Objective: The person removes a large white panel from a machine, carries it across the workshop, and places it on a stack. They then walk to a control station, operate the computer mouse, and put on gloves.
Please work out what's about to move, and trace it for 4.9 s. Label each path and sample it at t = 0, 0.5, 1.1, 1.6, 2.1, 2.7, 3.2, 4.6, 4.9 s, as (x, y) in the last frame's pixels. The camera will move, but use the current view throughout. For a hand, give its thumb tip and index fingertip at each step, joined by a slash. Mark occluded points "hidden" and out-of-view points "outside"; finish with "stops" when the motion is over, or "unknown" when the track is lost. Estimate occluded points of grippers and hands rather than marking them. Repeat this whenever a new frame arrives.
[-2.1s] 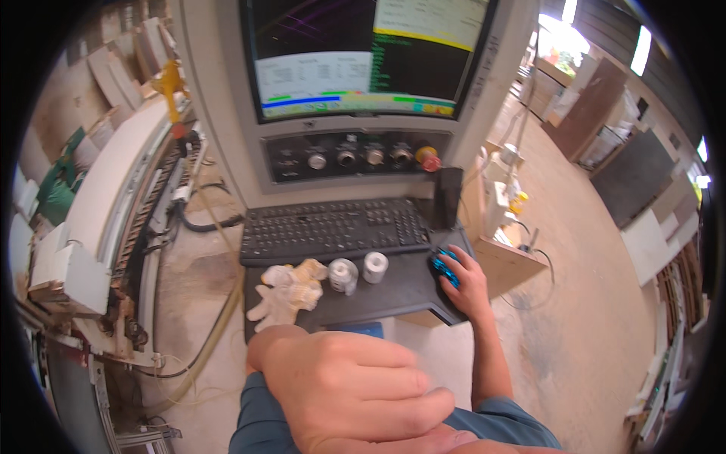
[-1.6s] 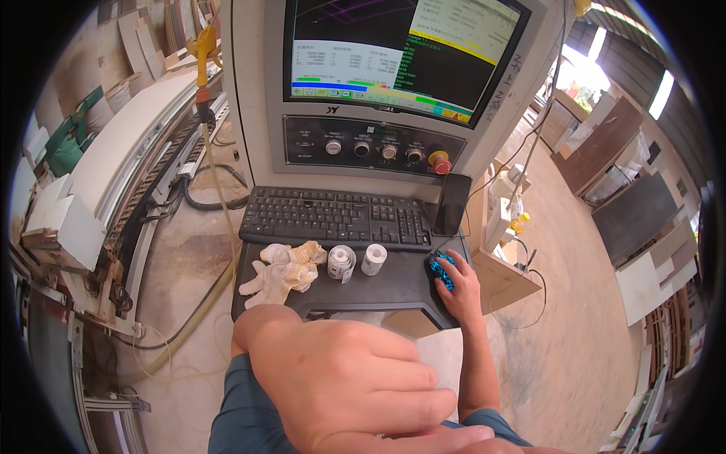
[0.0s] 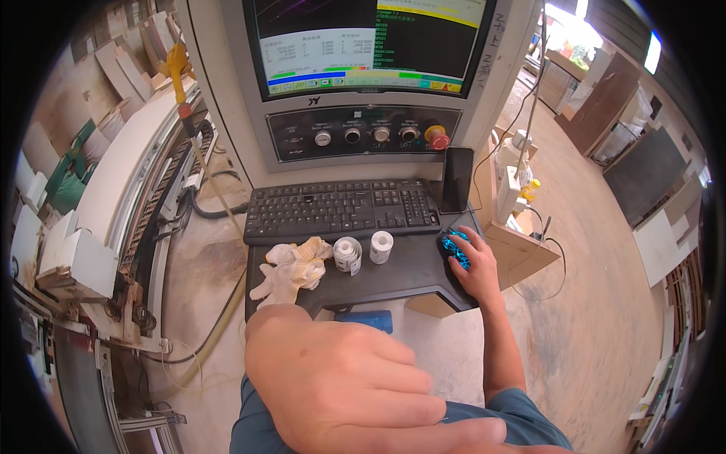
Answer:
left hand: (436, 431)/(474, 416) (436, 425)/(474, 411) (446, 421)/(478, 404) (451, 425)/(476, 404) (446, 412)/(477, 395) (448, 415)/(480, 396) (426, 451)/(480, 398) outside outside
right hand: (452, 259)/(454, 237) (456, 262)/(458, 238) (455, 258)/(457, 237) (455, 259)/(456, 237) (458, 263)/(458, 241) (458, 263)/(458, 241) (461, 261)/(462, 232) (474, 242)/(477, 227) (478, 240)/(481, 226)

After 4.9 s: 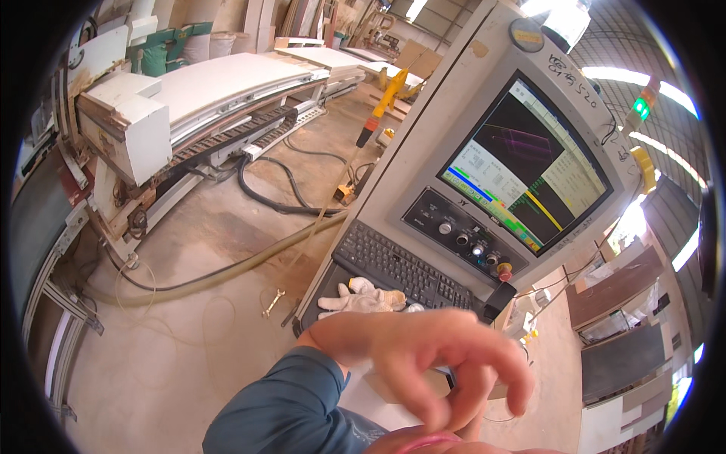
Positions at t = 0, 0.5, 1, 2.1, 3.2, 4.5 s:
left hand: (442, 434)/(529, 398) (458, 436)/(469, 424) outside/(448, 448) (381, 317)/(376, 299) outside outside
right hand: (483, 353)/(490, 344) (482, 353)/(487, 345) (484, 353)/(488, 346) (489, 354)/(491, 344) (331, 417)/(327, 418) outside

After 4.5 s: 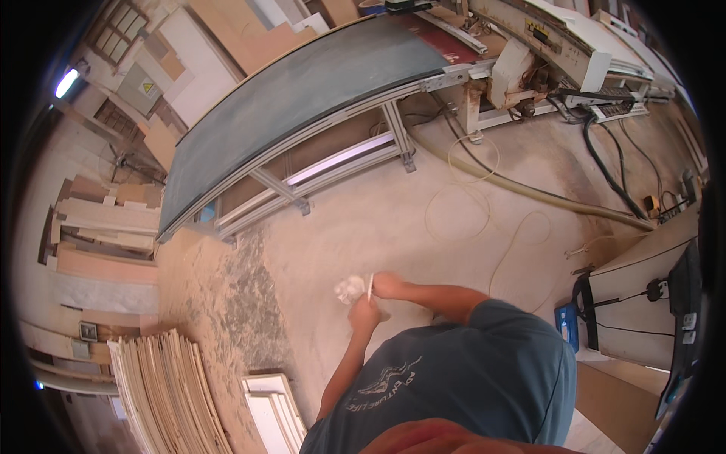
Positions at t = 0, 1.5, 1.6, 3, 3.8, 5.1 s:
left hand: (370, 297)/(369, 301) (450, 301)/(444, 298) (456, 303)/(450, 299) (580, 302)/(586, 304) (600, 307)/(608, 308) outside
right hand: (366, 292)/(370, 290) (486, 254)/(484, 247) (500, 254)/(492, 241) (581, 332)/(586, 326) (595, 302)/(590, 301) (556, 446)/(553, 443)

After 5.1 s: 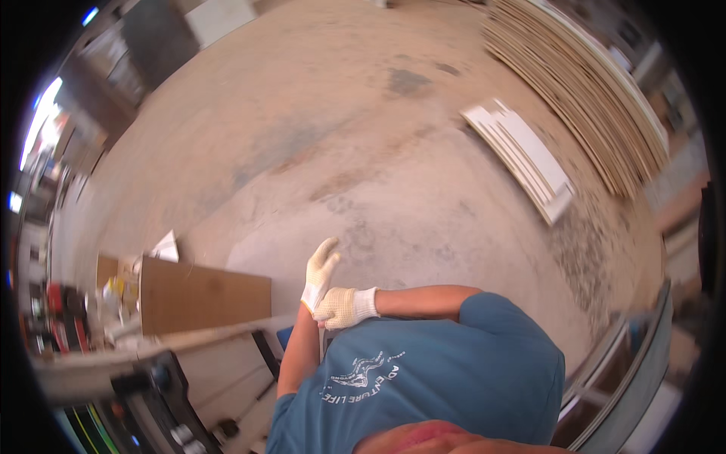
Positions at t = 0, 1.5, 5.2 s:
left hand: (335, 253)/(335, 244) (286, 197)/(287, 203) outside
right hand: (322, 327)/(324, 322) (381, 164)/(382, 168) unknown

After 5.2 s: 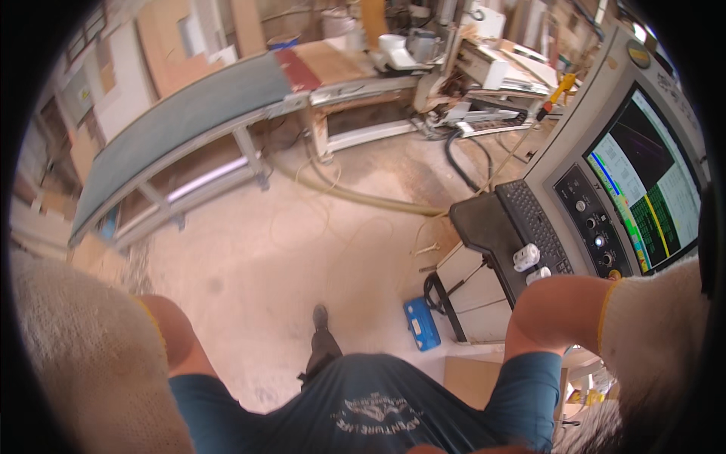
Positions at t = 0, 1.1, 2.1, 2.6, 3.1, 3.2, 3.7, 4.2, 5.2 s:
left hand: outside (473, 266)/(485, 246) (471, 258)/(474, 237) (469, 259)/(473, 238) (463, 257)/(467, 233) (462, 258)/(466, 232) (458, 253)/(471, 237) (458, 243)/(474, 236) (461, 251)/(476, 240)

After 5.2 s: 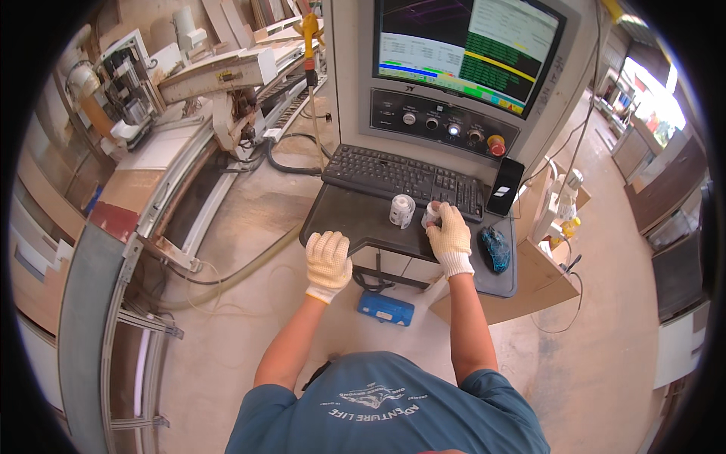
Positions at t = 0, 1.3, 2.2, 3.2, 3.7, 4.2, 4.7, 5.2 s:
thick white label roll: (402, 210) (349, 228) (368, 240) (599, 271) hidden hidden hidden hidden
thin white label roll: (432, 213) (433, 216) (433, 216) (433, 216) (427, 218) (421, 217) (426, 216) (427, 303)
left hand: (345, 257)/(346, 240) (335, 261)/(326, 240) (373, 267)/(359, 215) (402, 214)/(390, 190) (407, 227)/(395, 200) (403, 225)/(391, 203) (414, 223)/(401, 202) (409, 296)/(422, 271)
right hand: (429, 225)/(435, 207) (354, 236)/(365, 214) (391, 278)/(397, 239) (602, 272)/(598, 265) (558, 243)/(559, 238) (543, 237)/(540, 229) (597, 245)/(596, 239) (454, 341)/(461, 290)

